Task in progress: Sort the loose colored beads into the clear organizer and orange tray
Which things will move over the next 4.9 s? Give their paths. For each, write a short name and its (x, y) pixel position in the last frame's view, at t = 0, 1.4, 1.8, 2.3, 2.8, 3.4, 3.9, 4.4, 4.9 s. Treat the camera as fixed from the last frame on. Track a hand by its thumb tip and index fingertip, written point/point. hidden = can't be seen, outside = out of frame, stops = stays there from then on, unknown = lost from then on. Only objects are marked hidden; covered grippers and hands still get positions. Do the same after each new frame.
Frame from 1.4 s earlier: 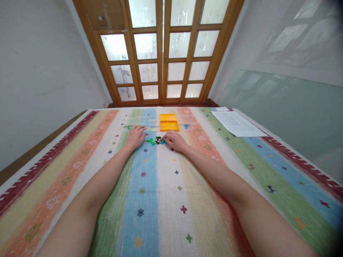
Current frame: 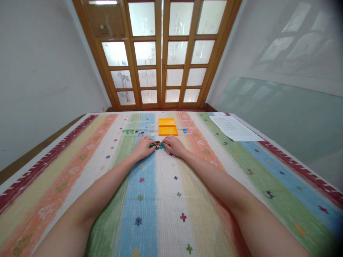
dark red bead: hidden (156, 144) (142, 133) (138, 132) hidden hidden hidden hidden hidden
yellow bead: hidden hidden hidden hidden hidden hidden hidden (151, 138) (150, 131)
left hand: (156, 147)/(156, 147) (156, 146)/(157, 146) (143, 137)/(144, 136) (138, 135)/(139, 130) (155, 148)/(155, 148) (154, 150)/(156, 150) (154, 149)/(155, 150) (150, 142)/(152, 142) (150, 131)/(150, 130)

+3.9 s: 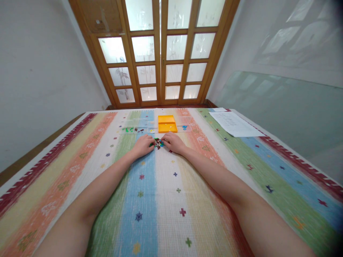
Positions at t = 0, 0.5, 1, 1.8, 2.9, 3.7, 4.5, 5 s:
yellow bead: hidden (151, 136) (150, 128) hidden hidden hidden hidden hidden
blue bead: hidden hidden hidden hidden (154, 144) (184, 125) (185, 128) (185, 128)
left hand: (154, 146)/(155, 147) (150, 139)/(152, 139) (150, 128)/(150, 127) (149, 137)/(152, 136) stops
right hand: (162, 141)/(161, 142) (162, 141)/(161, 142) (162, 141)/(161, 142) (155, 149)/(152, 148) (155, 146)/(154, 147) (186, 124)/(184, 123) (160, 140)/(158, 140) (159, 140)/(158, 141)

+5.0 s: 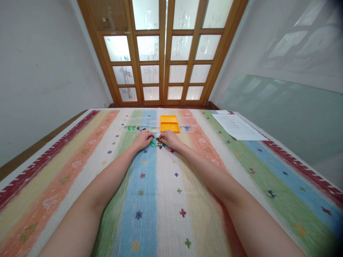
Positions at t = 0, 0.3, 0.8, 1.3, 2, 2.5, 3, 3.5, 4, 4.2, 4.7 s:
small pale bead: hidden (159, 138) (162, 134) (170, 129) (176, 124) hidden hidden hidden hidden hidden hidden
green bead: hidden hidden hidden hidden hidden (155, 137) (153, 134) (138, 127) (133, 126) hidden hidden
left hand: (152, 138)/(154, 138) (152, 138)/(154, 139) (152, 138)/(155, 139) (154, 139)/(159, 137) (154, 139)/(158, 139) (154, 140)/(157, 138) (152, 138)/(155, 136) (136, 128)/(138, 126) (130, 128)/(133, 126) (135, 128)/(138, 127) (152, 137)/(155, 138)
right hand: (160, 140)/(160, 141) (160, 141)/(159, 141) (162, 137)/(162, 137) (172, 131)/(170, 131) (179, 128)/(175, 124) (168, 137)/(165, 137) (172, 136)/(168, 136) (172, 138)/(169, 139) (172, 139)/(169, 140) (171, 142)/(168, 143) (168, 145)/(164, 145)

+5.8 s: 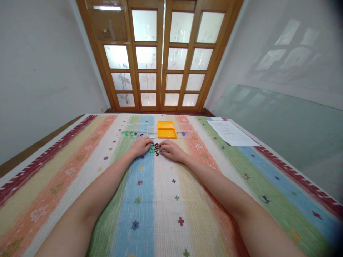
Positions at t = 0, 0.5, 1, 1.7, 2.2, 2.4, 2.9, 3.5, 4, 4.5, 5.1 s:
blue bead: (160, 148) (181, 133) hidden hidden hidden hidden hidden hidden hidden hidden hidden
small blue bead: hidden hidden hidden hidden (168, 142) (171, 140) (173, 136) (174, 134) hidden hidden hidden
right hand: (162, 152)/(160, 153) (182, 134)/(180, 134) (177, 140)/(173, 140) (170, 146)/(169, 146) (170, 145)/(169, 145) (172, 143)/(171, 143) (174, 139)/(174, 138) (175, 136)/(174, 135) (167, 145)/(163, 145) (166, 144)/(163, 144) (171, 139)/(169, 132)

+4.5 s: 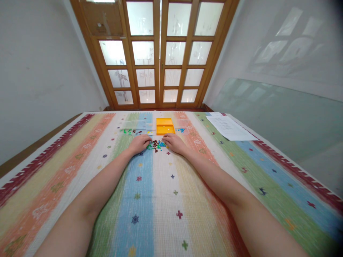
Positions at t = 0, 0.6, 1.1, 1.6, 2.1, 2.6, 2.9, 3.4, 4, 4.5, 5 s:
green bead: hidden hidden hidden hidden hidden hidden (146, 142) (146, 141) (142, 133) (121, 130) hidden
left hand: (150, 142)/(153, 142) (153, 145)/(158, 144) (151, 142)/(156, 140) (141, 134)/(144, 130) (145, 139)/(148, 140) (147, 142)/(149, 143) (143, 143)/(146, 143) (145, 144)/(146, 144) (142, 134)/(142, 134) (121, 129)/(122, 127) (145, 137)/(148, 136)
right hand: (165, 141)/(161, 140) (170, 136)/(167, 129) (169, 136)/(167, 131) (168, 138)/(165, 134) (168, 138)/(165, 135) stops

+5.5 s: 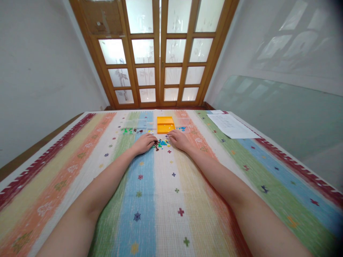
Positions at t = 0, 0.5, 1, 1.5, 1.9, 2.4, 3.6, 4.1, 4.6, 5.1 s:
dark brown bead: hidden (155, 142) (155, 141) (142, 131) hidden hidden hidden hidden hidden hidden
left hand: (155, 143)/(160, 142) (151, 144)/(158, 143) (151, 143)/(158, 142) (140, 134)/(145, 130) (147, 137)/(151, 135) (151, 142)/(154, 143) (146, 135)/(149, 132) (143, 134)/(146, 128) (155, 143)/(159, 143) (157, 144)/(159, 142)

